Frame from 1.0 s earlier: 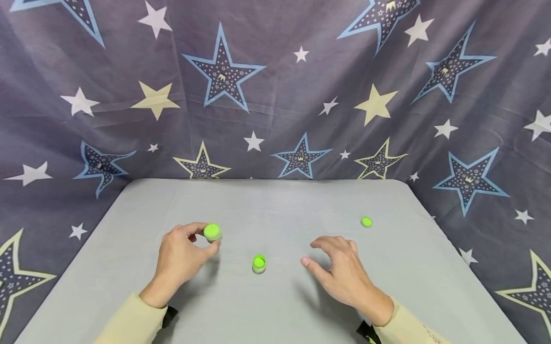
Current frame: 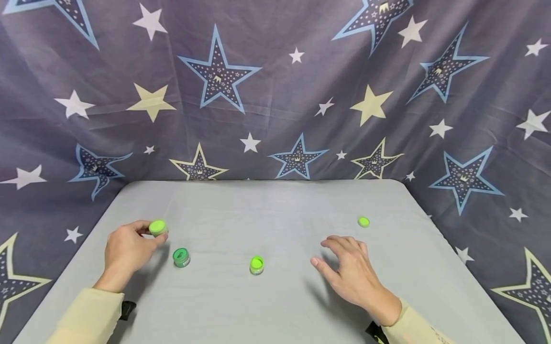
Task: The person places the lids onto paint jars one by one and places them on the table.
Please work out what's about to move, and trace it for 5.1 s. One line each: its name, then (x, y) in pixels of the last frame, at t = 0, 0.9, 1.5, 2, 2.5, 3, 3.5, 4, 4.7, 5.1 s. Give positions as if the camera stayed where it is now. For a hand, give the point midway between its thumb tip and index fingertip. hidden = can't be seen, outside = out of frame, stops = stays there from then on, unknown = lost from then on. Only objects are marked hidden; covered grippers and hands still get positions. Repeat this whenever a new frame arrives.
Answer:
small paint jar with lime-green lid: (158, 228) (150, 246) stops
left hand: (157, 229) (148, 247) (146, 250) (143, 243) (181, 235) (221, 251) (243, 262) (248, 264) (252, 268) (253, 268)
right hand: (309, 251) (325, 245) (331, 242) (336, 242) (337, 240) (339, 241) (340, 240) (342, 235) (346, 228) (347, 226)

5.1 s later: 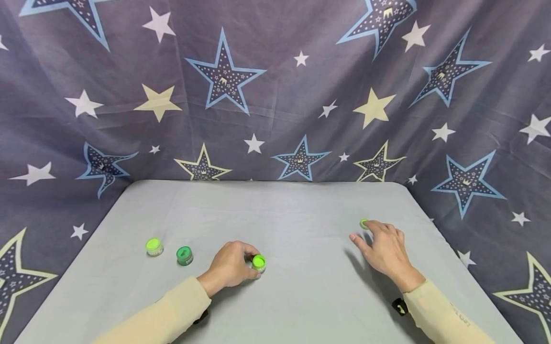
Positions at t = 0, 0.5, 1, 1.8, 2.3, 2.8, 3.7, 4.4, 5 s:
lime-green jar lid: (364, 224) (364, 224) (364, 224) (365, 224) (364, 223) (364, 223) (362, 223) (354, 224) (349, 226)
right hand: (350, 227) (350, 226) (352, 223) (355, 218) (355, 221) (355, 224) (352, 223) (344, 223) (338, 226)

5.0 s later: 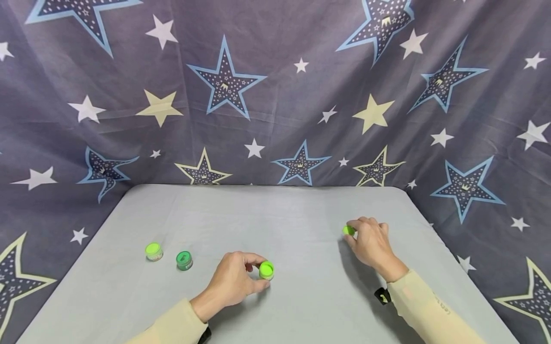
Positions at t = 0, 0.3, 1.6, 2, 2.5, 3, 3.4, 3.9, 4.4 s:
small jar of lime-green paint: (266, 270) (265, 268) (272, 268) (273, 268) (275, 269) (279, 267) (281, 268) stops
lime-green jar lid: (349, 230) (343, 232) (330, 237) (325, 241) (319, 247) (313, 249) (308, 252) (300, 255) (294, 259)
left hand: (264, 275) (263, 273) (269, 272) (270, 272) (272, 273) (275, 271) (277, 272) stops
right hand: (338, 231) (333, 233) (319, 238) (314, 241) (308, 247) (301, 250) (296, 251) (289, 256) (283, 259)

